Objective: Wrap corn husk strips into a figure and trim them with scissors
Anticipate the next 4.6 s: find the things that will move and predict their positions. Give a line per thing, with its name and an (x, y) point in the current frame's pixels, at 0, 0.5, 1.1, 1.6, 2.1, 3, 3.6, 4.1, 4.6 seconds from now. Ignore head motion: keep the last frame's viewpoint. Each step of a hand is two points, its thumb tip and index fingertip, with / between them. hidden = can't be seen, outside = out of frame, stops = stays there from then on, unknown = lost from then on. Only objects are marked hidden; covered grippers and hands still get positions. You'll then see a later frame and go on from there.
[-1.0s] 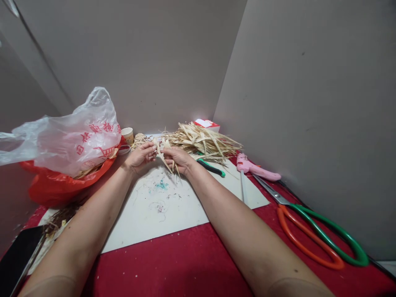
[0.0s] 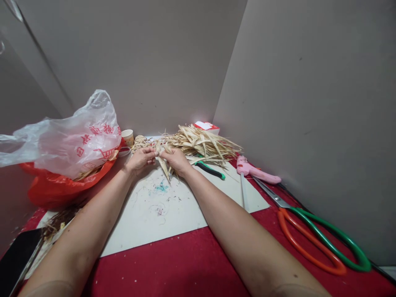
small corn husk piece split into strips: (163, 163) (162, 161) (166, 157) (218, 126) (165, 158) hidden hidden hidden hidden
wide tapered corn husk leaf: hidden hidden hidden hidden (110, 158) (110, 158) (106, 148) (152, 152) (151, 174)
left hand: (160, 154)/(156, 155) (161, 156)/(157, 158) (160, 155)/(156, 156) (154, 152)/(149, 154) (160, 153)/(159, 152) (160, 163)/(158, 167) (159, 166)/(156, 169) (137, 142)/(147, 149) (153, 155)/(153, 152)
right hand: (159, 154)/(164, 157) (160, 156)/(162, 160) (162, 150)/(166, 152) (211, 111)/(213, 115) (159, 150)/(161, 153) (161, 127)/(161, 127) (98, 123)/(107, 132) (153, 167)/(147, 161) (164, 155)/(164, 156)

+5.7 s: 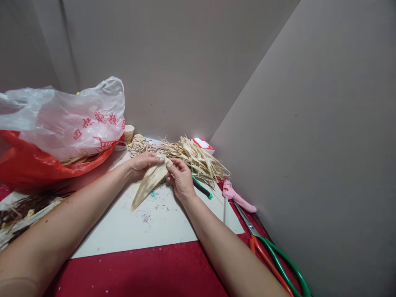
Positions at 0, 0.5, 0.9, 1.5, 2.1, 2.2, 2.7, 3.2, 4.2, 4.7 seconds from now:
wide tapered corn husk leaf: (150, 181) (149, 183) (149, 182) (151, 183) (155, 180) (154, 177) (148, 174) (161, 182) (164, 181) (157, 179)
bunch of thin corn husk strips: hidden hidden hidden hidden hidden (167, 177) (267, 144) (176, 171) (176, 171) (265, 150)
left hand: (166, 162)/(164, 163) (167, 167)/(167, 165) (165, 166)/(163, 165) (165, 169)/(164, 168) (165, 166)/(162, 164) (163, 160)/(161, 159) (155, 155)/(153, 154) (169, 166)/(169, 165) (168, 171)/(168, 168) (161, 164)/(159, 163)
right hand: (168, 164)/(170, 161) (168, 164)/(171, 162) (165, 166)/(166, 167) (164, 168)/(167, 170) (168, 169)/(171, 170) (172, 166)/(175, 168) (233, 141)/(241, 145) (166, 169)/(172, 175) (174, 170)/(178, 175) (262, 145)/(266, 152)

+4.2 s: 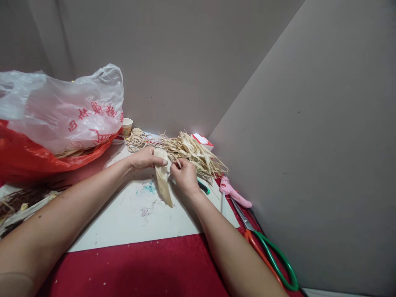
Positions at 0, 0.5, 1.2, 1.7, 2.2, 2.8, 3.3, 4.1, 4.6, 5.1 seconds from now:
wide tapered corn husk leaf: (163, 177) (156, 174) (157, 173) (156, 178) (156, 177) (159, 164) (159, 173) (160, 175) (160, 161) (158, 173)
bunch of thin corn husk strips: (176, 167) (268, 147) (188, 147) (167, 165) (187, 158) (212, 149) (177, 155) (168, 158) (203, 148) (207, 141)
left hand: (167, 167)/(167, 164) (160, 160)/(158, 158) (160, 162)/(160, 159) (160, 166)/(161, 162) (161, 166)/(159, 165) (161, 159)/(159, 158) (163, 160)/(163, 156) (162, 165)/(161, 162) (160, 159)/(157, 156) (162, 160)/(160, 157)
right hand: (173, 165)/(177, 170) (265, 142)/(269, 149) (181, 147)/(179, 149) (161, 164)/(163, 168) (163, 166)/(164, 168) (214, 145)/(216, 148) (172, 153)/(175, 157) (163, 164)/(167, 168) (198, 145)/(198, 147) (192, 148)/(198, 150)

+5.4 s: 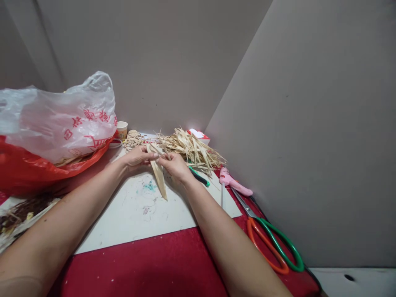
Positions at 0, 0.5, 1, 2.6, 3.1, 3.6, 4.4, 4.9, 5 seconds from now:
wide tapered corn husk leaf: (158, 172) (158, 171) (159, 162) (165, 172) (151, 150) (154, 162) (154, 171) (153, 167) (154, 167)
bunch of thin corn husk strips: (161, 153) (160, 157) (183, 142) (163, 154) (230, 138) (201, 147) hidden hidden hidden
left hand: (159, 158)/(158, 157) (158, 162)/(157, 161) (159, 159)/(158, 158) (159, 162)/(154, 161) (152, 153)/(151, 151) (152, 154)/(153, 152) (155, 158)/(154, 156) (154, 154)/(150, 154) (154, 155)/(150, 155)
right hand: (156, 161)/(162, 164) (160, 161)/(162, 165) (181, 149)/(184, 154) (162, 160)/(168, 164) (227, 134)/(225, 138) (198, 132)/(200, 127) (154, 152)/(155, 153) (154, 154)/(156, 157) (154, 155)/(156, 157)

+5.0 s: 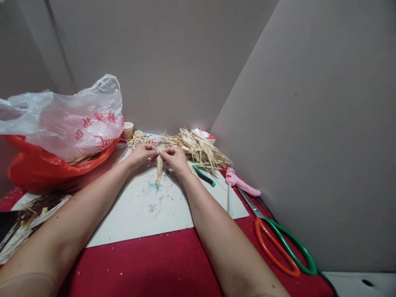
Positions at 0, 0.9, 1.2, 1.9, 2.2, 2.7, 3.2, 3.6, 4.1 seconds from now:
wide tapered corn husk leaf: (160, 166) (159, 167) (159, 167) (162, 160) (225, 133) (166, 152) (206, 112) (186, 138) hidden
left hand: (160, 154)/(156, 154) (160, 156)/(156, 158) (159, 157)/(155, 157) (159, 150)/(154, 151) (150, 143)/(144, 145) (160, 147)/(156, 147) (159, 151)/(159, 148) (161, 153)/(159, 151) (161, 156)/(159, 154)
right hand: (160, 154)/(162, 156) (160, 156)/(161, 159) (160, 156)/(161, 160) (171, 147)/(171, 149) (227, 133)/(229, 132) (163, 150)/(168, 150) (204, 118)/(201, 118) (183, 143)/(192, 134) (184, 149)/(187, 139)

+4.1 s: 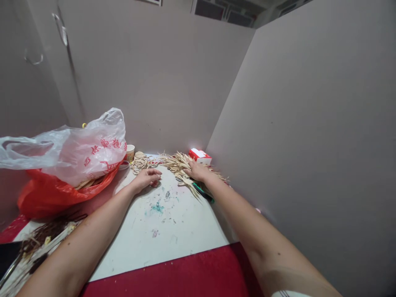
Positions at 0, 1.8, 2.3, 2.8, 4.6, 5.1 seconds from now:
forked corn husk leaf: hidden hidden (96, 164) (133, 143) (155, 181) (158, 176)

